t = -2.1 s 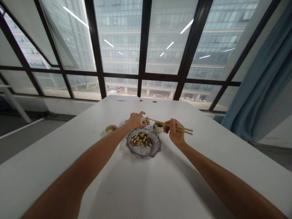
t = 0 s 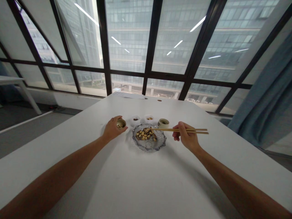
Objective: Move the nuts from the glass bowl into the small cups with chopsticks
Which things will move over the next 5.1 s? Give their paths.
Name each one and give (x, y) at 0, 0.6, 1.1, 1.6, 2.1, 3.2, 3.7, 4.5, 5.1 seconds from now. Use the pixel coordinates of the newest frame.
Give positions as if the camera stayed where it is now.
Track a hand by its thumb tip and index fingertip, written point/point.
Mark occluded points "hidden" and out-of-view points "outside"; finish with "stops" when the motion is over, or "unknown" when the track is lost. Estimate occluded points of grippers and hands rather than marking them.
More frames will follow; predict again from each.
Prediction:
wooden chopsticks: (180, 130) (179, 141) (183, 132) (155, 114) (171, 127) (178, 128) (181, 131) (182, 130) (160, 120)
right hand: (179, 121)/(174, 130) (172, 135)/(168, 140) (179, 123)/(174, 130) (151, 109)/(152, 116) (164, 122)/(165, 131) (177, 118)/(173, 128) (184, 122)/(177, 131) (185, 121)/(177, 129) (158, 111)/(156, 120)

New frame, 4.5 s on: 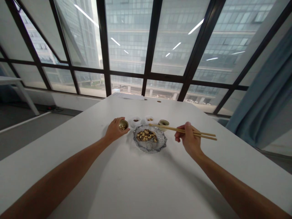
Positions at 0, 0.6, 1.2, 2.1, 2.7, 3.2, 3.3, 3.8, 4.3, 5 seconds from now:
wooden chopsticks: (183, 131) (161, 121) (167, 132) (173, 132) (172, 130) (175, 126) (178, 127) (183, 122) (157, 120) (170, 130)
left hand: (127, 129)/(124, 119) (129, 129)/(125, 118) (128, 128)/(124, 118) (128, 128)/(124, 119) (128, 128)/(124, 119) (129, 130)/(126, 120) (128, 127)/(124, 118) (136, 123)/(133, 114) (138, 124)/(141, 112) (131, 125)/(129, 120)
right hand: (186, 122)/(178, 130) (159, 113)/(156, 122) (160, 127)/(164, 136) (168, 126)/(169, 135) (166, 125)/(168, 134) (179, 117)/(175, 126) (180, 118)/(174, 126) (189, 113)/(181, 121) (154, 114)/(153, 122) (162, 125)/(164, 134)

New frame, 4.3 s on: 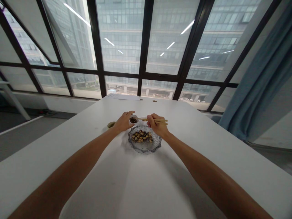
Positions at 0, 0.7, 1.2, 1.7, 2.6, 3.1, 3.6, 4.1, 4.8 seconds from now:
wooden chopsticks: (151, 120) (164, 130) (170, 128) (167, 132) (164, 132) (168, 127) (170, 127) (187, 117) (182, 122)
left hand: (134, 125)/(136, 113) (126, 126)/(124, 121) (120, 129)/(120, 123) (120, 129)/(120, 123) (120, 129)/(120, 123) (120, 128)/(117, 120) (122, 130)/(119, 121) (133, 122)/(128, 114) (159, 130)/(162, 117)
right hand: (148, 115)/(148, 122) (156, 125)/(159, 134) (163, 121)/(164, 131) (157, 130)/(162, 137) (156, 130)/(160, 136) (164, 120)/(165, 128) (168, 119)/(166, 127) (184, 109)/(182, 117) (175, 117)/(177, 125)

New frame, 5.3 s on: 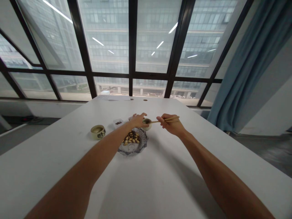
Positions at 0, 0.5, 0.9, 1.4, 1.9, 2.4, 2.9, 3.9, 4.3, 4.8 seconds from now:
wooden chopsticks: (164, 120) (155, 126) (151, 133) (150, 135) (155, 122) (157, 121) (171, 115) (169, 117) (158, 126) (151, 131)
left hand: (148, 126)/(147, 116) (119, 120)/(118, 118) (106, 128)/(103, 122) (107, 128)/(104, 123) (107, 128)/(104, 124) (109, 130)/(104, 122) (140, 123)/(137, 114) (149, 126)/(147, 116) (127, 120)/(127, 116) (109, 128)/(107, 122)
right hand: (156, 116)/(161, 124) (146, 124)/(152, 131) (141, 132)/(148, 137) (139, 135)/(147, 141) (152, 113)/(154, 122) (153, 114)/(155, 122) (166, 108)/(167, 115) (163, 110)/(165, 120) (147, 123)/(154, 131) (143, 129)/(152, 136)

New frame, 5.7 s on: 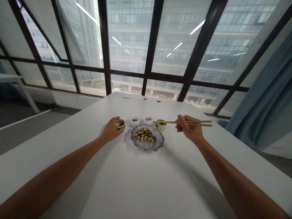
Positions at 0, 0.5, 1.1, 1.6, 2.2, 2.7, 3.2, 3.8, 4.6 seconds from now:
wooden chopsticks: (182, 122) (166, 125) (170, 129) (164, 134) (170, 130) (172, 135) (162, 124) (164, 132) (161, 133)
left hand: (122, 127)/(120, 118) (125, 131)/(124, 119) (126, 129)/(124, 118) (126, 129)/(124, 118) (125, 127)/(121, 118) (136, 123)/(134, 113) (135, 125)/(137, 113) (136, 122)/(136, 114) (125, 124)/(123, 119)
right hand: (177, 115)/(176, 123) (163, 118)/(160, 127) (161, 121)/(159, 130) (154, 130)/(156, 137) (172, 121)/(168, 129) (168, 129)/(165, 135) (158, 117)/(156, 123) (156, 126)/(157, 135) (152, 128)/(156, 137)

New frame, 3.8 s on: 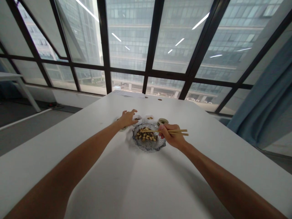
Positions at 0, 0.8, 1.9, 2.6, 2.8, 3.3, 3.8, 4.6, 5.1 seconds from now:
wooden chopsticks: (166, 131) (163, 132) (174, 130) (173, 142) (177, 132) (158, 117) (166, 128) (176, 127) (166, 133)
left hand: (138, 121)/(138, 113) (126, 123)/(124, 118) (126, 123)/(122, 117) (125, 124)/(122, 117) (124, 122)/(123, 114) (139, 121)/(137, 112) (137, 123)/(136, 115) (127, 125)/(128, 120) (128, 125)/(128, 119)
right hand: (159, 126)/(159, 135) (154, 128)/(159, 137) (175, 122)/(171, 129) (166, 137)/(162, 139) (174, 124)/(168, 131) (155, 111)/(154, 118) (156, 125)/(158, 133) (171, 119)/(169, 127) (160, 132)/(161, 136)

